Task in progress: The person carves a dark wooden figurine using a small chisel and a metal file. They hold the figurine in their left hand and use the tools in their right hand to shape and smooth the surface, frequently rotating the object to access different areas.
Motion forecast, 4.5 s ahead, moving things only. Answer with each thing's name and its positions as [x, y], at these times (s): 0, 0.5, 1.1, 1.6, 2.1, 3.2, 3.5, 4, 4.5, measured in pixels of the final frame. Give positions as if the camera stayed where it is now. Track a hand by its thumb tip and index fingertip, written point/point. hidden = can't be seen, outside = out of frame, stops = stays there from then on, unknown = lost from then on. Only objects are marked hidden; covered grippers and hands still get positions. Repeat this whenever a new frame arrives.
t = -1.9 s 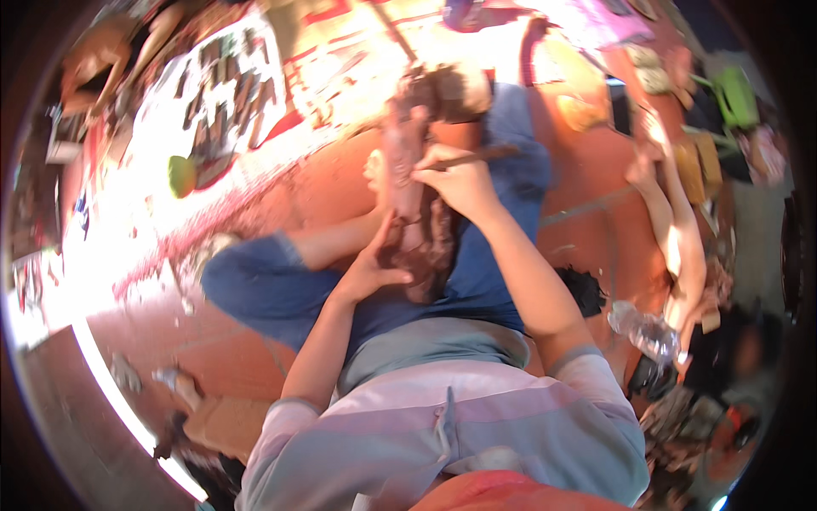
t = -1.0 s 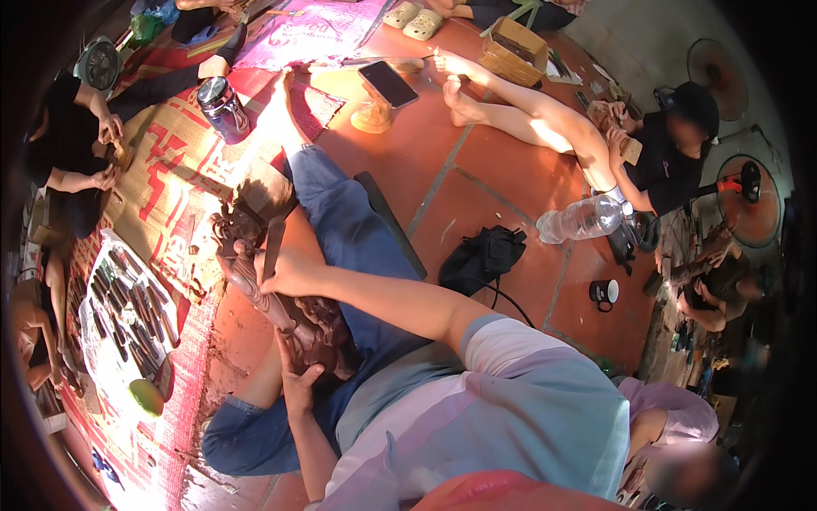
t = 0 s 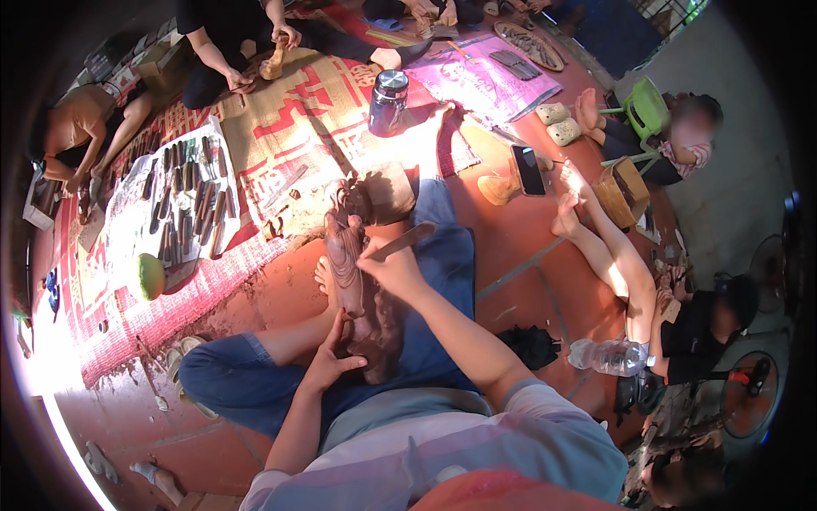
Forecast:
small narrow chisel: [398, 244] [404, 239] [388, 247] [410, 232] [434, 232] [379, 213] [447, 205] [471, 264] [498, 273]
left hand: [366, 363]/[342, 309] [367, 366]/[342, 310] [367, 362]/[342, 309] [368, 362]/[343, 308] [369, 362]/[343, 308] [367, 361]/[341, 309] [343, 331]/[319, 292] [343, 245]/[340, 240] [333, 253]/[334, 244]
right hand: [361, 264]/[368, 258] [363, 262]/[370, 259] [356, 266]/[363, 261] [368, 257]/[374, 252] [382, 246]/[389, 244] [359, 252]/[362, 246] [397, 218]/[401, 216] [435, 254]/[437, 253] [462, 256]/[464, 257]

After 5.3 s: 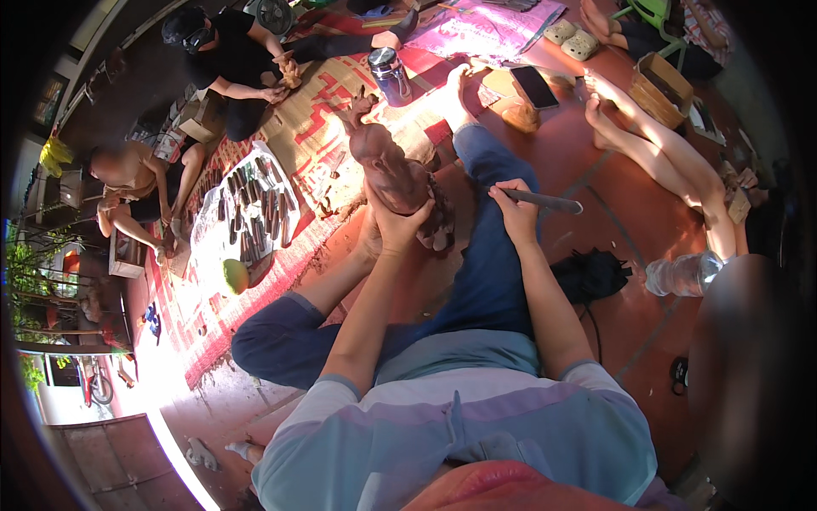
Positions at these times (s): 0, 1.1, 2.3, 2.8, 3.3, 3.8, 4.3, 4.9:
dark wooden figurine: [396, 181] [415, 195] [415, 195] [415, 195] [415, 195] [418, 195] [447, 195] [429, 201]
small narrow chisel: [536, 199] [533, 205] [552, 222] [525, 217] [527, 213] [544, 177] [505, 147] [535, 163]
left hand: [433, 207]/[368, 173] [366, 242]/[345, 205] [377, 167]/[356, 155] [340, 166]/[338, 169] [341, 189]/[330, 183] [431, 219]/[399, 185] [486, 259]/[447, 230] [470, 271]/[468, 254]
right hand: [494, 189]/[497, 188] [489, 191]/[488, 187] [508, 185]/[504, 186] [489, 188]/[484, 187] [499, 185]/[494, 183] [508, 132]/[492, 124] [442, 90]/[456, 99] [474, 99]/[470, 111]

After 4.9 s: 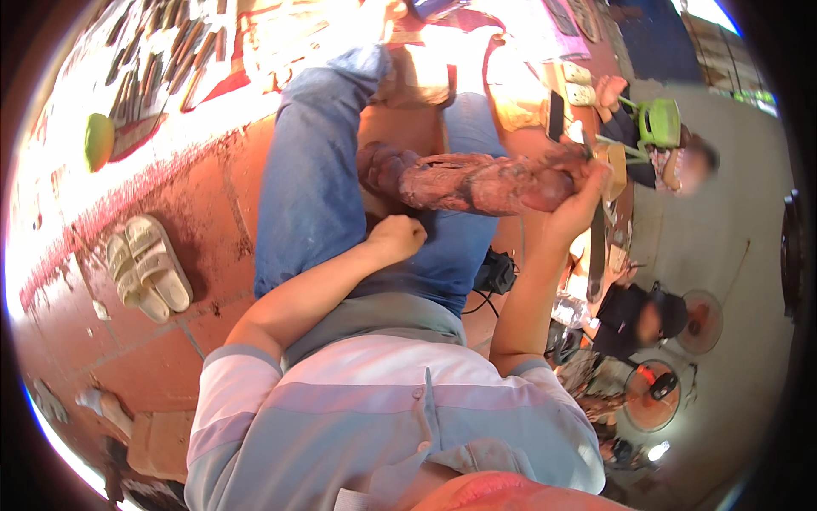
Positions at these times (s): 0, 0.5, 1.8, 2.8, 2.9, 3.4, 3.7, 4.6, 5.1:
dark wooden figurine: [475, 181] [499, 173] [511, 132] [493, 176] stops
small narrow chisel: [596, 243] [565, 245] [521, 262] [476, 284] [459, 263] [247, 61] [258, 90] stops
wide flat metal file: hidden hidden hidden [306, 35] [306, 35] [306, 35] [308, 29] [306, 37] outside
left hand: [426, 239]/[420, 215] [492, 194]/[485, 147] [527, 183]/[546, 170] [457, 305]/[466, 269] [428, 270]/[427, 257] [235, 81]/[235, 84] [270, 57]/[264, 55] [265, 64]/[263, 62] [302, 53]/[300, 37]
right hand: [603, 169]/[580, 158] [559, 174]/[545, 168] [471, 189]/[460, 181] [404, 293]/[402, 293] [383, 290]/[377, 281] [443, 229]/[439, 242] [442, 225]/[436, 236] [440, 221]/[431, 233] [449, 212]/[437, 218]

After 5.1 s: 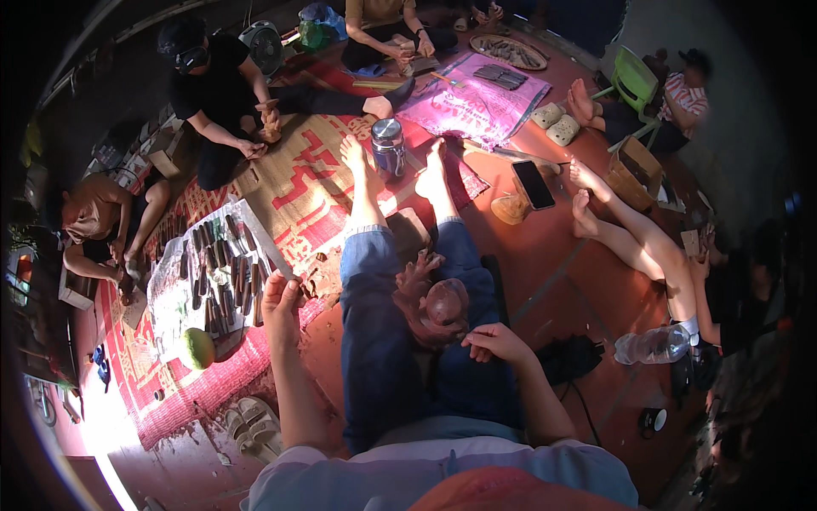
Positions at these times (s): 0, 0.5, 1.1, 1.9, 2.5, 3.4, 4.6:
wide flat metal file: [268, 245] [544, 357] [546, 314] [499, 211] [481, 206] [430, 251] [438, 250]
left hand: [292, 281]/[286, 270] [469, 373]/[477, 360] [378, 248]/[421, 238] [387, 256]/[424, 242] [397, 252]/[434, 265] [381, 252]/[410, 234] [381, 256]/[409, 236]
right hand: [470, 337]/[465, 346] [487, 361]/[459, 345] [479, 311]/[484, 304] [451, 280]/[460, 278] [452, 273]/[457, 267] [420, 294]/[431, 283] [432, 284]/[436, 270]

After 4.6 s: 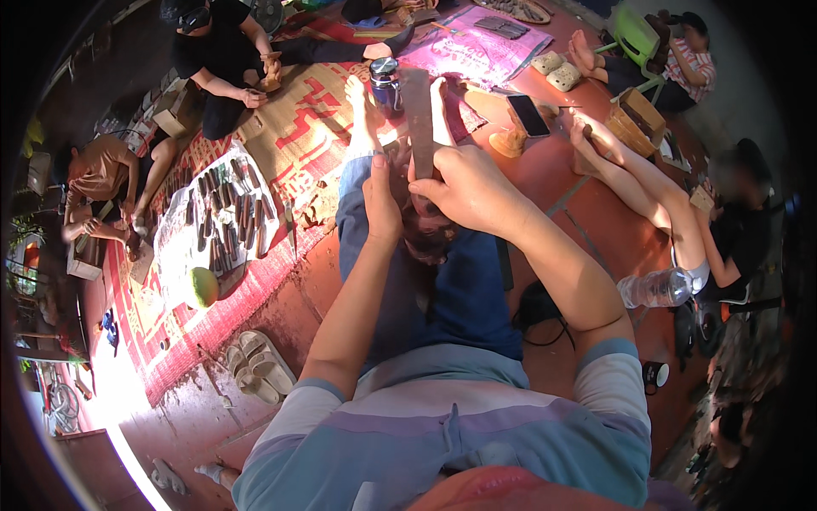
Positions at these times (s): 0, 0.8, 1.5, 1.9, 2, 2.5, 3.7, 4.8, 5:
dark wooden figurine: [424, 220] [421, 202] [427, 202] [437, 209] [435, 211] [435, 207] [447, 203] [424, 203] [423, 204]
wide flat metal file: [419, 125] [546, 180] [510, 144] [511, 131] [514, 133] [533, 130] [551, 121] [511, 124] [500, 140]
left hand: [373, 156]/[402, 144] [461, 289]/[472, 266] [396, 133]/[413, 138] [416, 132]/[425, 142] [416, 132]/[425, 142] [419, 129]/[425, 141] [423, 149]/[426, 148] [388, 137]/[408, 144] [389, 137]/[410, 141]
right hand: [419, 172]/[423, 161] [496, 181]/[503, 176] [454, 176]/[464, 173] [471, 158]/[480, 155] [470, 155]/[478, 151] [475, 158]/[486, 153] [483, 151]/[484, 142] [449, 166]/[459, 159] [447, 176]/[456, 167]

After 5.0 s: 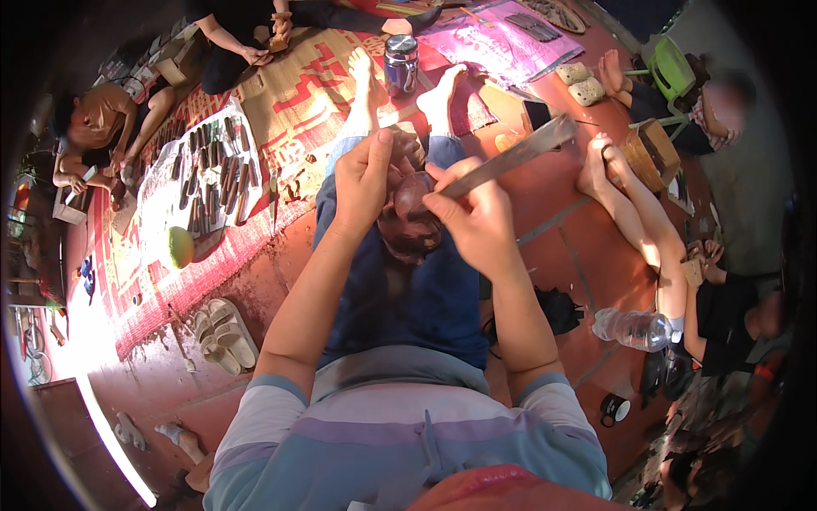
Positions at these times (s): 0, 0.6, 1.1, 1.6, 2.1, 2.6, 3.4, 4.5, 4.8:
wide flat metal file: [506, 160] [519, 147] [509, 132] [496, 135] [499, 137] [515, 157] [514, 130] [507, 110] [502, 114]
left hand: [383, 131]/[407, 137] [385, 128]/[409, 138] [402, 126]/[421, 145] [407, 125]/[422, 139] [386, 128]/[407, 133] [375, 127]/[402, 138] [385, 128]/[404, 132] [390, 127]/[412, 138] [407, 127]/[426, 137]
right hand: [438, 188]/[450, 179] [440, 180]/[454, 171] [459, 159]/[465, 154] [438, 176]/[446, 173] [428, 187]/[437, 177] [431, 191]/[441, 182] [435, 175]/[446, 168] [439, 162]/[448, 156] [441, 164]/[448, 164]

